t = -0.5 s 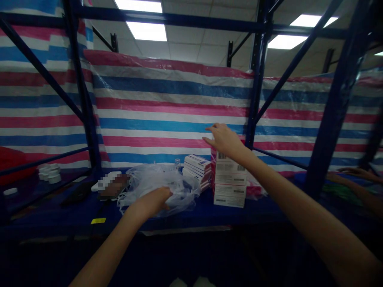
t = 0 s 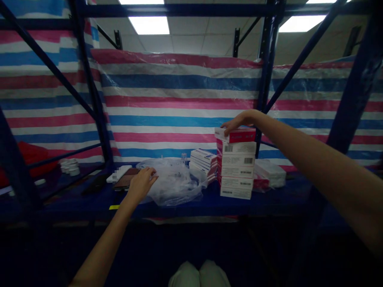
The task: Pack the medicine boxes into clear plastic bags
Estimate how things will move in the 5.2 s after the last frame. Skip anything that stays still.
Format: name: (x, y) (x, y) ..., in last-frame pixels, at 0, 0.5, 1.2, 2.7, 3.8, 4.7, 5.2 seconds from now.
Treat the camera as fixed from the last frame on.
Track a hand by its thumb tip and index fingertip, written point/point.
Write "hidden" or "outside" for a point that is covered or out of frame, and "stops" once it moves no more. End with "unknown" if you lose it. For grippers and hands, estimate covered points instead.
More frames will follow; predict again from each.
pink and white medicine box: (235, 135) (235, 135) (187, 171) (167, 185) stops
clear plastic bag: (174, 188) (175, 192) (178, 193) (167, 187) (166, 188) (169, 185) (168, 180)
left hand: (157, 175)/(156, 173) (162, 181)/(158, 183) (161, 172)/(162, 176) (181, 193)/(188, 184) (177, 199)/(174, 193) (156, 175)/(150, 179) (169, 166)/(168, 166)
right hand: (221, 134)/(222, 129) (232, 128)/(241, 125) (201, 170)/(183, 159) (179, 183)/(170, 178) (177, 194)/(171, 177) (194, 173)/(191, 176) (167, 176)/(168, 165)

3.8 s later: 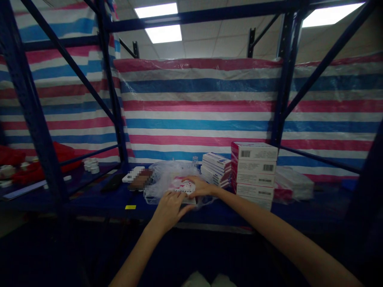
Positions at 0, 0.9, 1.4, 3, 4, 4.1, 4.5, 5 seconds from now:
clear plastic bag: (180, 192) (183, 189) (181, 184) (180, 187) stops
left hand: (191, 204)/(187, 197) (170, 178)/(164, 182) (182, 170)/(181, 169) unknown
right hand: (190, 199)/(183, 180) (209, 179)/(205, 181) (180, 179)/(181, 168) (185, 181)/(183, 181) (200, 190)/(195, 188) (200, 189)/(197, 186) (183, 200)/(182, 181) (183, 199)/(180, 177)

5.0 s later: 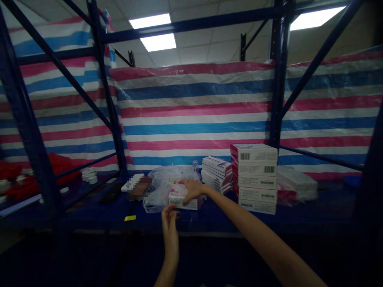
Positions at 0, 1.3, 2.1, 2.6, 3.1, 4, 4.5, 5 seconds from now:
pink and white medicine box: (184, 196) outside (378, 220) (322, 194) (291, 180) (290, 180) stops
clear plastic bag: (183, 195) outside outside (327, 193) (295, 179) (291, 179) stops
left hand: (172, 209)/(173, 203) (335, 261)/(301, 222) (334, 232)/(321, 210) (290, 192)/(295, 185) (315, 204)/(326, 202) (276, 252)/(294, 253) (186, 205)/(189, 201) (173, 199)/(175, 198)
right hand: (185, 206)/(180, 183) outside/(371, 280) (361, 213)/(342, 207) unknown

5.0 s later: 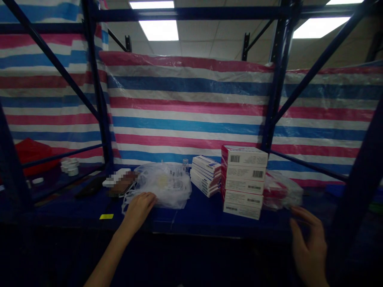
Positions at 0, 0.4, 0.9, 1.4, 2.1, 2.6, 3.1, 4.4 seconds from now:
clear plastic bag: (157, 194) (192, 204) (187, 208) (182, 213) (178, 214) (184, 190) (186, 189) (173, 194)
left hand: (156, 198)/(158, 197) (188, 210)/(194, 198) (154, 219)/(162, 215) (147, 222)/(167, 211) (185, 257)/(200, 242) (169, 199)/(179, 181) (169, 199)/(177, 188) (155, 199)/(164, 191)
right hand: (279, 221)/(277, 209) (195, 206)/(198, 192) (207, 201)/(207, 196) (203, 221)/(194, 215) (213, 189)/(206, 185) (219, 186)/(206, 175) (208, 170)/(195, 163) (190, 209)/(184, 193)

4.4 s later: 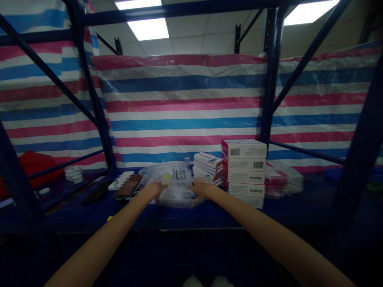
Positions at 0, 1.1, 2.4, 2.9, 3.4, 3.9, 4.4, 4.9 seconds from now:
pink and white medicine box: (244, 149) (244, 149) (211, 162) (182, 191) (184, 184) (180, 184) (182, 189) (182, 190)
left hand: (161, 198)/(168, 189) (178, 189)/(184, 185) (161, 179)/(163, 178) (154, 185)/(152, 183) (183, 204)/(187, 199) (182, 203)/(182, 201) (167, 188)/(161, 177) (161, 172)/(163, 173)
right hand: (195, 204)/(189, 190) (192, 198)/(185, 187) (225, 171)/(199, 150) (184, 195)/(171, 183) (185, 188)/(176, 176) (180, 192)/(173, 175) (180, 196)/(178, 179) (204, 183)/(204, 182)

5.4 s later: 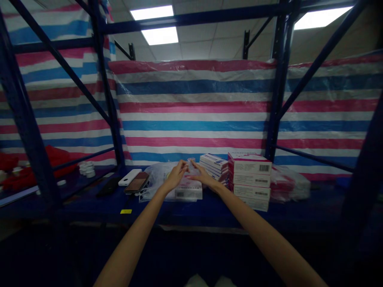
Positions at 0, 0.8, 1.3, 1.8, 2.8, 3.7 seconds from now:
pink and white medicine box: (188, 189) (188, 189) (188, 189) (188, 189) (189, 189) (267, 207)
clear plastic bag: (187, 180) (188, 183) (188, 184) (188, 186) (188, 187) (268, 201)
left hand: (188, 167)/(190, 166) (187, 175)/(188, 177) (189, 175)/(190, 176) (173, 176)/(174, 178) (171, 191)/(173, 182) unknown
right hand: (188, 177)/(189, 161) (191, 169)/(186, 173) (193, 177)/(188, 174) (205, 189)/(201, 188) (195, 200)/(185, 177) (280, 235)/(261, 186)

